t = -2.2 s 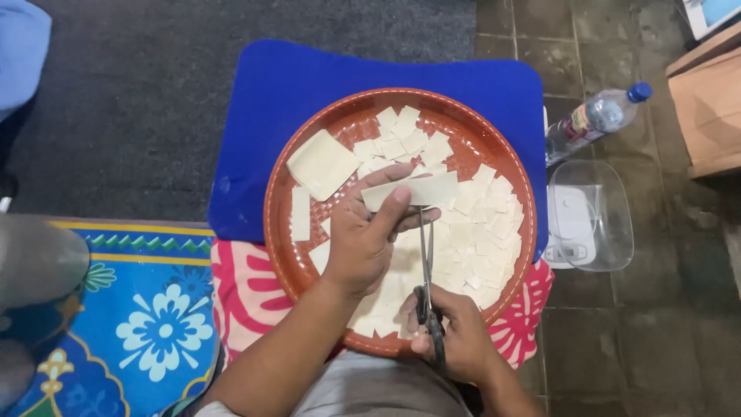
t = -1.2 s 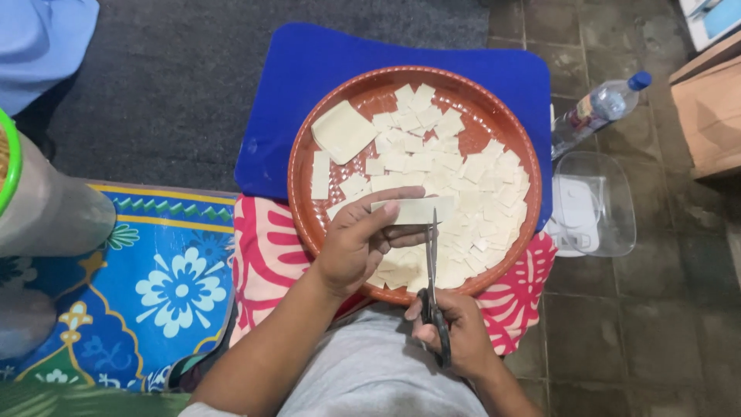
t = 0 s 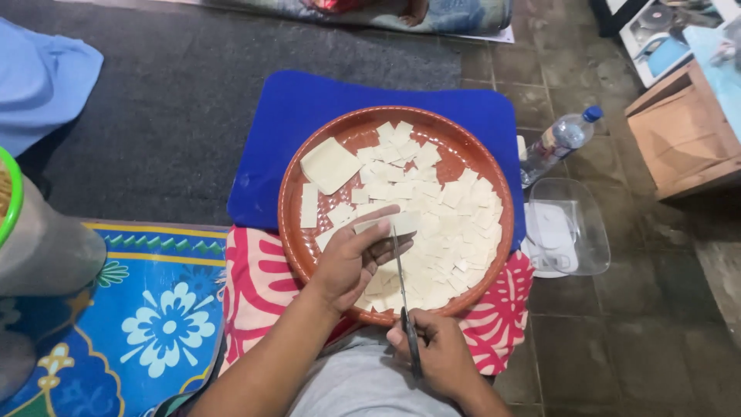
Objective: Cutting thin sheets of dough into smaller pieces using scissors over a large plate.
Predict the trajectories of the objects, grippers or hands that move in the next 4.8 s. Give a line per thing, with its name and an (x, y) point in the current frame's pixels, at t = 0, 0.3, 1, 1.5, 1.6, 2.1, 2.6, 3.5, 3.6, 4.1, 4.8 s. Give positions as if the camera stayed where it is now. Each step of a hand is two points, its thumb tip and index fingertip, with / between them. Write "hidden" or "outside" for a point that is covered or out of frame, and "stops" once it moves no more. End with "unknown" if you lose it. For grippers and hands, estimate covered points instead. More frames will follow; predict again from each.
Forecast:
black-handled scissors: (404, 303) (405, 306) (407, 316) (412, 307) (412, 305) (422, 299) (421, 292) (423, 292) (423, 291) (424, 290) (402, 297)
narrow dough strip: (388, 226) (388, 227) (388, 229) (389, 216) (391, 212) (397, 215) (398, 218) (403, 219) (403, 218) (402, 217) (376, 209)
left hand: (383, 226)/(398, 210) (389, 224)/(408, 207) (386, 228)/(396, 212) (383, 213)/(401, 199) (381, 209)/(401, 194) (386, 214)/(411, 195) (388, 214)/(409, 193) (393, 215)/(413, 193) (393, 215)/(411, 193) (393, 215)/(409, 191) (347, 198)/(382, 185)
right hand: (392, 336)/(397, 346) (393, 345)/(398, 350) (399, 360)/(395, 356) (398, 342)/(398, 340) (399, 341)/(399, 338) (408, 334)/(408, 332) (399, 323)/(408, 330) (402, 321)/(411, 331) (402, 321)/(412, 330) (406, 318)/(419, 332) (393, 319)/(398, 337)

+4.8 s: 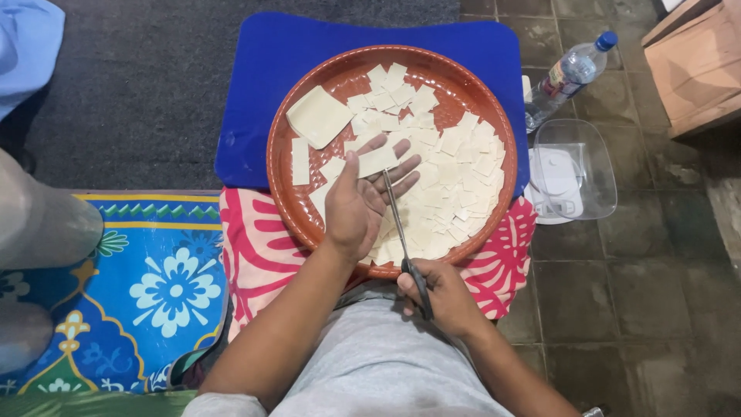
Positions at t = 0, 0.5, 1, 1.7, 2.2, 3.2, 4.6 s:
black-handled scissors: (406, 255) (411, 252) (412, 256) (454, 239) (432, 223) (404, 160) (404, 160)
narrow dough strip: (375, 162) (394, 174) (401, 177) hidden hidden hidden hidden
square dough sheet: (320, 202) (320, 202) (320, 202) (320, 202) (327, 203) (390, 179) (449, 202)
left hand: (343, 152)/(381, 137) (366, 163)/(401, 149) (378, 168)/(409, 147) (343, 149)/(335, 145) (338, 208)/(326, 184) (398, 199)/(401, 198) (435, 207)/(427, 189)
right hand: (398, 277)/(404, 295) (401, 271)/(406, 290) (393, 275)/(411, 299) (447, 255)/(445, 275) (424, 245)/(435, 263) (414, 206)/(420, 195) (446, 226)/(449, 216)

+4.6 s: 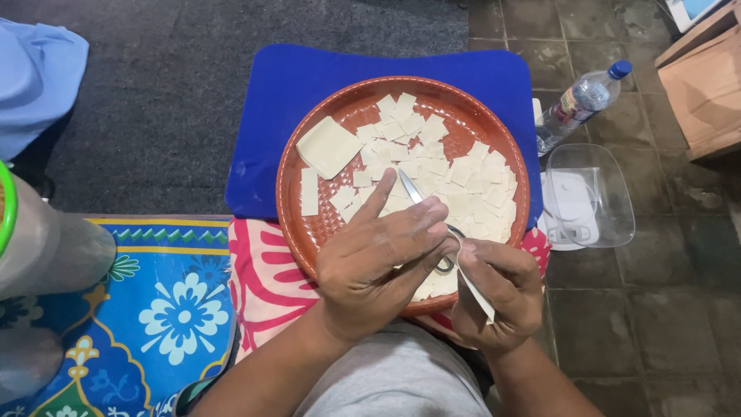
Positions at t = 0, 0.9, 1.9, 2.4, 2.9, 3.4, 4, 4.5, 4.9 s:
square dough sheet: (469, 272) (449, 252) (481, 232) (468, 227) (433, 216) (416, 201) (412, 203) (428, 264) (424, 279)
left hand: (450, 252)/(443, 236) (416, 217)/(406, 205) (370, 198)/(393, 171) (365, 192)/(394, 175) (417, 217)/(410, 193) (432, 236)/(426, 200) (437, 240)/(429, 225) (433, 244)/(428, 225) (432, 245)/(434, 232)
right hand: (460, 264)/(464, 257) (504, 232)/(483, 224) (514, 223)/(496, 168) (504, 178)/(497, 184) (462, 174)/(493, 150) (440, 225)/(441, 208) (432, 232)/(433, 220) (447, 265)/(442, 240) (450, 253)/(448, 232)

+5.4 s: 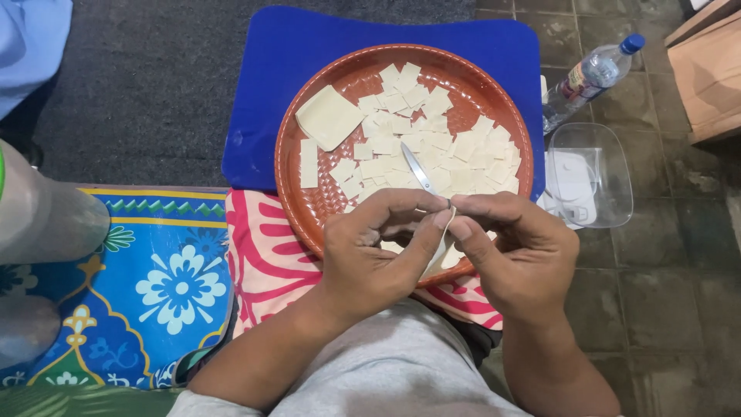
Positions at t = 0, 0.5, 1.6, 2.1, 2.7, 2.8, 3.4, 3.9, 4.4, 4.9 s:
square dough sheet: (441, 237) (442, 260) (443, 261) (491, 213) (495, 205) (495, 204) (491, 202) (435, 218) (427, 219) (417, 219)
left hand: (444, 216)/(441, 201) (451, 215)/(450, 208) (462, 210)/(460, 199) (481, 263)/(483, 225) (472, 250)/(473, 220) (471, 249)/(471, 219) (461, 246)/(462, 217) (397, 186)/(395, 155) (400, 172)/(406, 179) (416, 205)/(412, 199)
right hand: (457, 225)/(462, 202) (463, 221)/(466, 202) (467, 211)/(465, 193) (495, 232)/(517, 211) (476, 223)/(504, 217) (474, 224)/(502, 220) (468, 225)/(491, 222) (453, 211)/(456, 195) (460, 190)/(441, 196) (455, 189)/(452, 217)

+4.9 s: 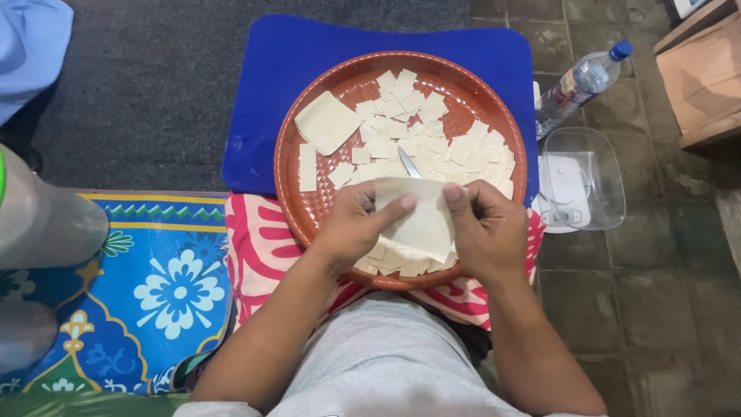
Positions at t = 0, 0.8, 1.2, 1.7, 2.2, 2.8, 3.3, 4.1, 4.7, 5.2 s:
black-handled scissors: (415, 173) (430, 199) (433, 205) (431, 211) (455, 211) (451, 209) (423, 202) (411, 191) (446, 213) (449, 215)
square dough sheet: (415, 217) (366, 187) (367, 192) (348, 192) (370, 203) (396, 250) (392, 232) (384, 221) (420, 240) (420, 237)
left hand: (413, 202)/(410, 197) (363, 186)/(357, 166) (359, 184)/(353, 160) (356, 187)/(358, 166) (404, 213)/(398, 195) (438, 231)/(428, 229) (415, 207)/(405, 210) (397, 187)/(390, 192) (443, 221)/(445, 216) (444, 228)/(441, 214)
right hand: (451, 187)/(449, 214) (434, 227)/(443, 201) (438, 231)/(447, 208) (438, 239)/(441, 198) (436, 251)/(443, 202) (419, 245)/(454, 196) (420, 244)/(430, 192) (419, 250)/(433, 225) (479, 216)/(429, 225) (463, 204)/(437, 196)

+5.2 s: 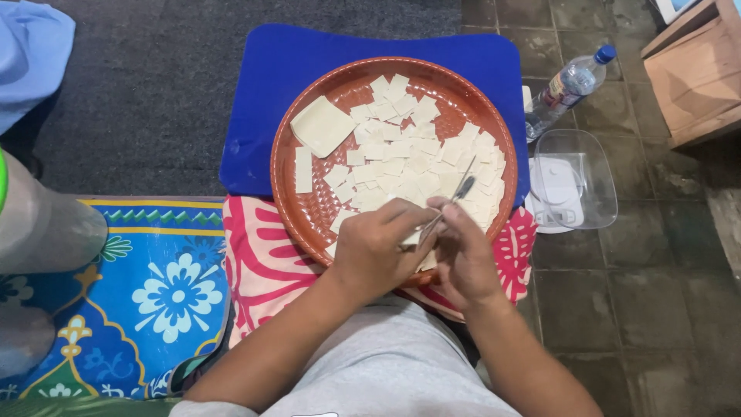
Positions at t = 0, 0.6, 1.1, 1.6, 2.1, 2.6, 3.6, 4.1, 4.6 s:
black-handled scissors: (440, 217) (456, 215) (456, 221) (462, 220) (482, 191) (507, 151) (579, 181) (463, 154) (465, 149)
square dough sheet: (412, 239) (357, 243) (398, 243) (401, 228) (408, 218) (439, 173) (420, 158) (413, 153) (408, 155)
left hand: (435, 230)/(432, 216) (368, 192)/(377, 200) (399, 233)/(392, 194) (394, 211)/(390, 197) (380, 184)/(381, 199) (410, 204)/(407, 185) (416, 148)/(419, 143) (420, 138)/(421, 123) (418, 140)/(424, 126)
right hand: (454, 207)/(429, 200) (456, 219)/(445, 198) (453, 226)/(440, 214) (425, 232)/(439, 219) (441, 197)/(452, 189) (470, 153)/(476, 151) (592, 164)/(582, 173) (457, 165)/(459, 148) (454, 152)/(461, 139)

